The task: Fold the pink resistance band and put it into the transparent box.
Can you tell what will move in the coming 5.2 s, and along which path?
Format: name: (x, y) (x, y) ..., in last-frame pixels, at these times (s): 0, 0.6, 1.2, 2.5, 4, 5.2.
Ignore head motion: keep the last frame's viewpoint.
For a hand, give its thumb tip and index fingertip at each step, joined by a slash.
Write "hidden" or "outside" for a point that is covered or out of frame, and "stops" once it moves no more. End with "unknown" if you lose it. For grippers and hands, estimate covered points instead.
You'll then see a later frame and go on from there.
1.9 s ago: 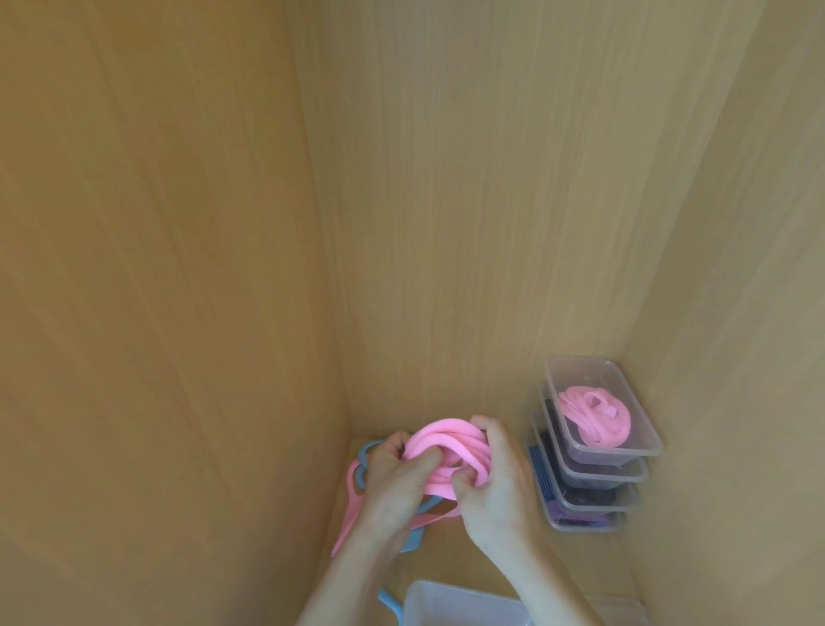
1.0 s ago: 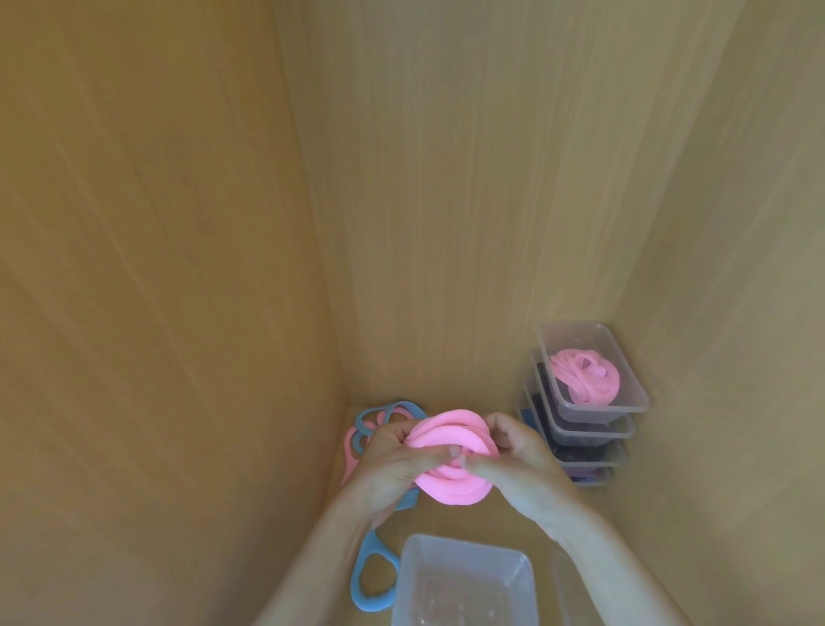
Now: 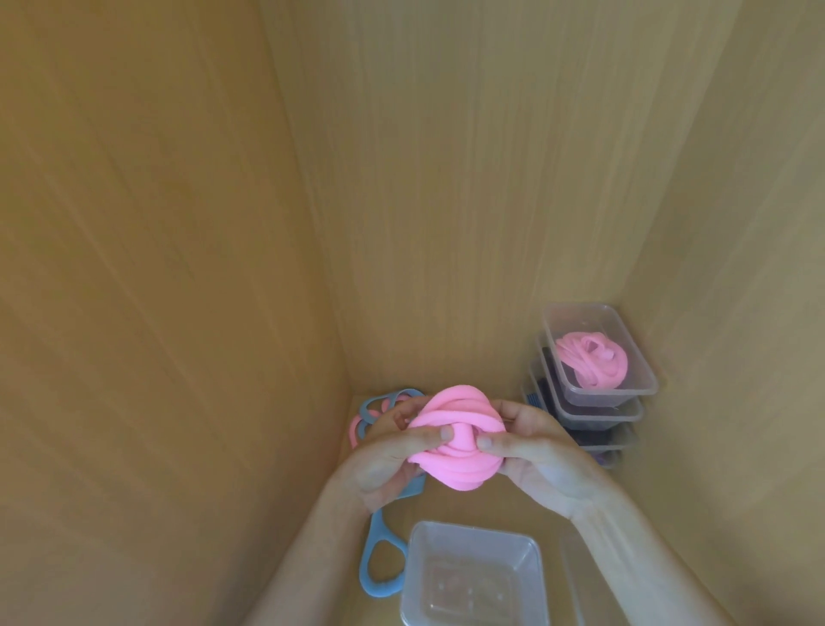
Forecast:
pink resistance band: (458, 436) (445, 422) (456, 440) (484, 523) (486, 576) (495, 580)
transparent plastic lid: (590, 581) (590, 581) (590, 581) (590, 581) (590, 581) (652, 604)
left hand: (453, 436)/(456, 408) (455, 417)/(457, 395) (461, 425)/(466, 414) (468, 518)/(453, 467) (478, 588)/(486, 538) (488, 589)/(507, 554)
right hand: (476, 443)/(458, 418) (459, 406)/(448, 392) (494, 439)/(481, 433) (495, 519)/(506, 507) (503, 562)/(502, 564) (589, 612)/(635, 622)

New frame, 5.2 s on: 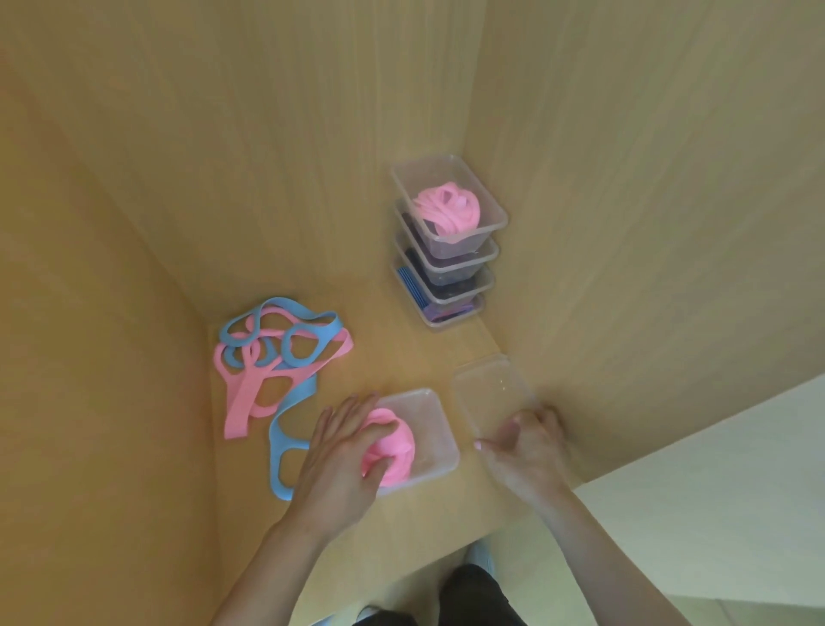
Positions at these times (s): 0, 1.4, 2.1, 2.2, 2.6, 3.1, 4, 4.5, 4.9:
pink resistance band: (388, 447) (382, 462) (382, 462) (382, 462) (382, 462) (382, 462) (382, 462) (374, 454) (369, 434)
transparent plastic box: (405, 440) (405, 440) (405, 440) (405, 440) (405, 440) (405, 440) (405, 440) (380, 443) (375, 434)
transparent plastic lid: (503, 407) (426, 406) (385, 465) (385, 467) (387, 469) (384, 468) (381, 457) (374, 455) (361, 442)
left hand: (384, 456)/(396, 422) (350, 400)/(349, 401) (339, 450)/(318, 402) (344, 451)/(318, 405) (349, 456)/(324, 405) (359, 459)/(349, 405) (368, 450)/(352, 402) (331, 432)/(325, 390) (330, 446)/(327, 409)
right hand: (471, 441)/(505, 434) (499, 374)/(504, 364) (447, 443)/(450, 432) (448, 444)/(451, 430) (451, 467)/(433, 410) (414, 457)/(412, 409) (385, 501)/(394, 407) (367, 500)/(369, 408) (364, 469)/(373, 392)

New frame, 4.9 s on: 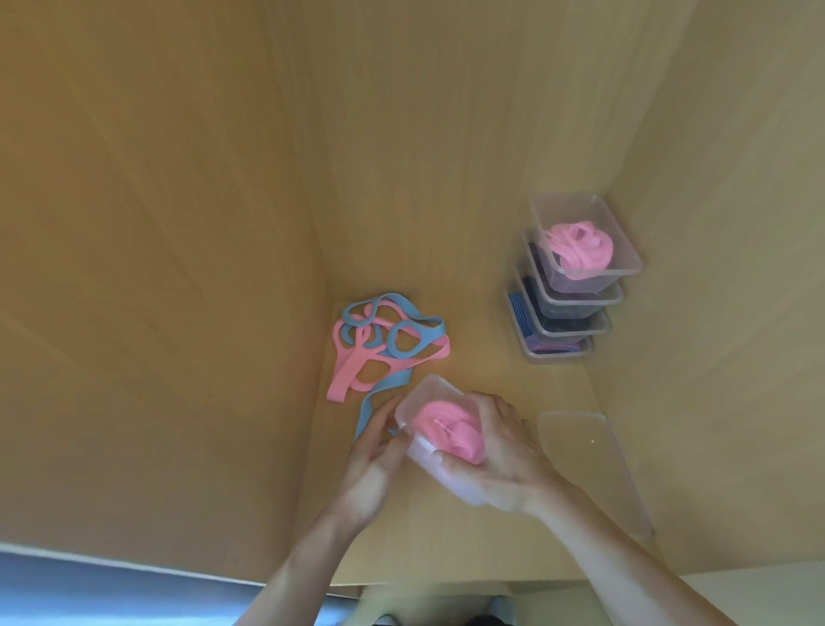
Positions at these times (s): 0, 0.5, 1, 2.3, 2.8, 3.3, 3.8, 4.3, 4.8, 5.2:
pink resistance band: (450, 431) (451, 422) (452, 423) (462, 372) (467, 328) (509, 264) (594, 215) (598, 216) stops
transparent plastic box: (451, 436) (450, 430) (449, 428) (466, 373) (470, 330) (511, 265) (606, 222) (611, 223) (607, 215) (607, 215)
transparent plastic box: hidden (454, 466) (456, 474) (460, 439) stops
transparent plastic lid: (454, 425) (454, 414) (456, 412) (470, 359) (469, 322) (513, 256) (615, 210) (620, 210) (612, 205) (612, 205)
left hand: (414, 430)/(418, 398) (438, 429)/(423, 386) (430, 441)/(422, 395) (431, 381)/(405, 337) (457, 318)/(449, 306) (429, 268)/(453, 272) (424, 286)/(440, 293) (404, 313)/(425, 319) (388, 353)/(408, 348) (363, 449)/(371, 428)
right hand: (439, 460)/(461, 396) (442, 440)/(466, 398) (446, 437)/(469, 392) (458, 389)/(485, 333) (463, 422)/(480, 314) (460, 372)/(461, 317) (572, 249)/(596, 201) (580, 268)/(632, 195) (525, 354)/(523, 324) (450, 392)/(445, 392)

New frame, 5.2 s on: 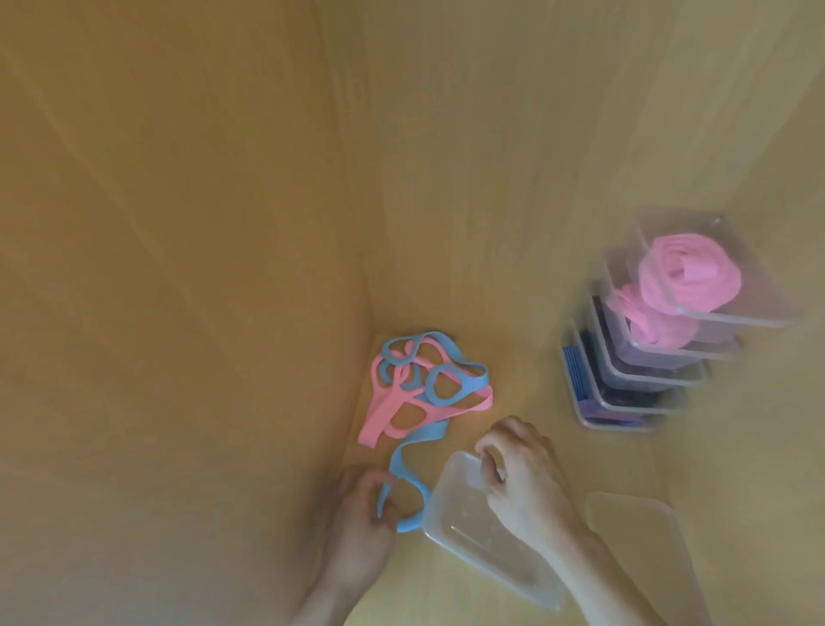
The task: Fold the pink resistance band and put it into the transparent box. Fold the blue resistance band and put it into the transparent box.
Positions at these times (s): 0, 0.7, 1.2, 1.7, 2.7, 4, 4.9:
pink resistance band: (401, 395) (397, 392) (418, 384) (464, 361) (487, 250) (564, 155) (587, 107)
blue resistance band: (432, 394) (432, 394) (432, 394) (440, 392) (658, 431) stops
left hand: (388, 509)/(399, 488) (387, 454)/(395, 440) (395, 384)/(395, 387) (410, 363)/(410, 372) (444, 185)/(453, 178) outside (599, 161)/(588, 142)
right hand: (489, 462)/(482, 463) (403, 430)/(410, 434) (438, 407)/(441, 413) (496, 347)/(494, 347) (528, 163)/(526, 160) outside outside

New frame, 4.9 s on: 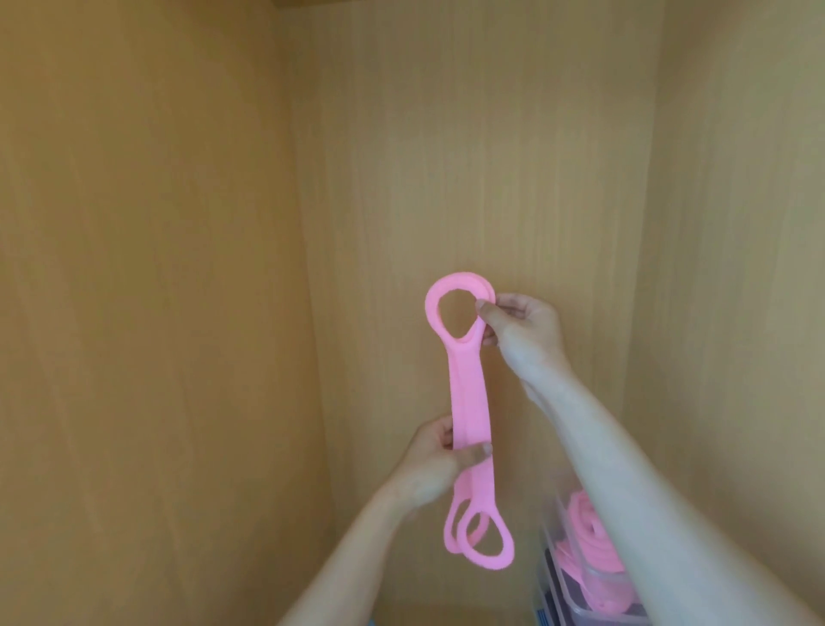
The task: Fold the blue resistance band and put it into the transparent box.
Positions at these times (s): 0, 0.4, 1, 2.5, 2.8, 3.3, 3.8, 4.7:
pink resistance band: (470, 419) (490, 442) (442, 419) (433, 484) (432, 509) (444, 586) (451, 606) (437, 608)
left hand: (489, 449)/(484, 433) (504, 473)/(499, 456) (446, 444)/(446, 448) (459, 403)/(461, 407) (417, 407)/(415, 425) (418, 517)/(402, 572) (432, 568)/(448, 581) (426, 603)/(408, 566)
right hand: (478, 304)/(477, 305) (520, 315)/(519, 319) (548, 373)/(571, 347) (422, 550)/(428, 537) (450, 554)/(444, 547) (450, 571)/(437, 574) (453, 581)/(437, 587) (457, 601)/(444, 595)

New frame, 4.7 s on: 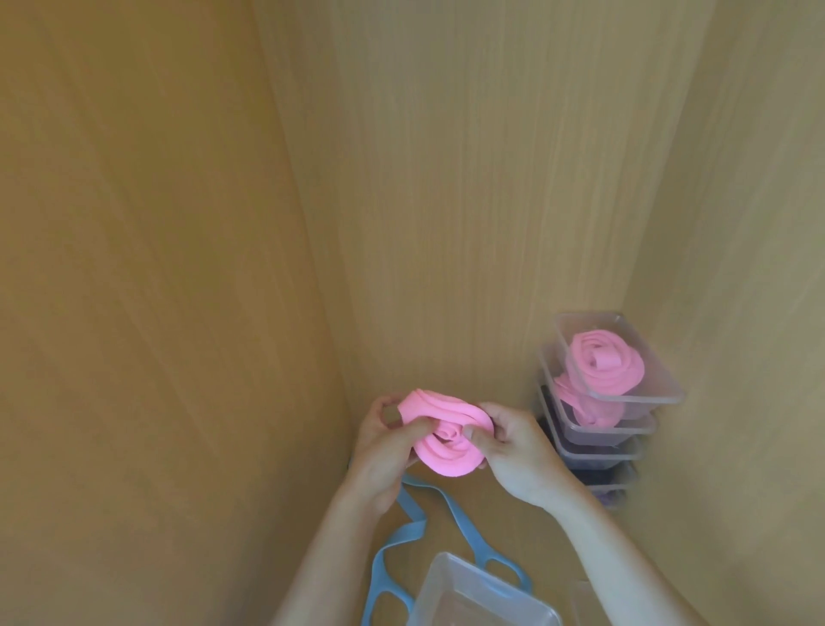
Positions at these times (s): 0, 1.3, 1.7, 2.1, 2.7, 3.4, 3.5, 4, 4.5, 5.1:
pink resistance band: (446, 432) (473, 522) (483, 580) (483, 618) outside stops
transparent plastic box: (480, 599) (480, 599) (480, 599) (473, 620) outside outside stops
transparent plastic lid: (586, 604) (586, 604) (586, 604) (586, 604) (586, 604) outside outside outside (483, 622) outside
left hand: (436, 429)/(418, 403) (464, 508)/(467, 511) (462, 574)/(457, 557) outside/(474, 581) outside/(456, 603) outside outside outside/(488, 598) (440, 609)/(460, 608) (437, 611)/(443, 566)
right hand: (464, 426)/(453, 422) (491, 526)/(498, 505) (498, 591)/(507, 566) (498, 620)/(520, 610) (487, 620)/(505, 597) outside outside outside outside (560, 617)/(558, 585)

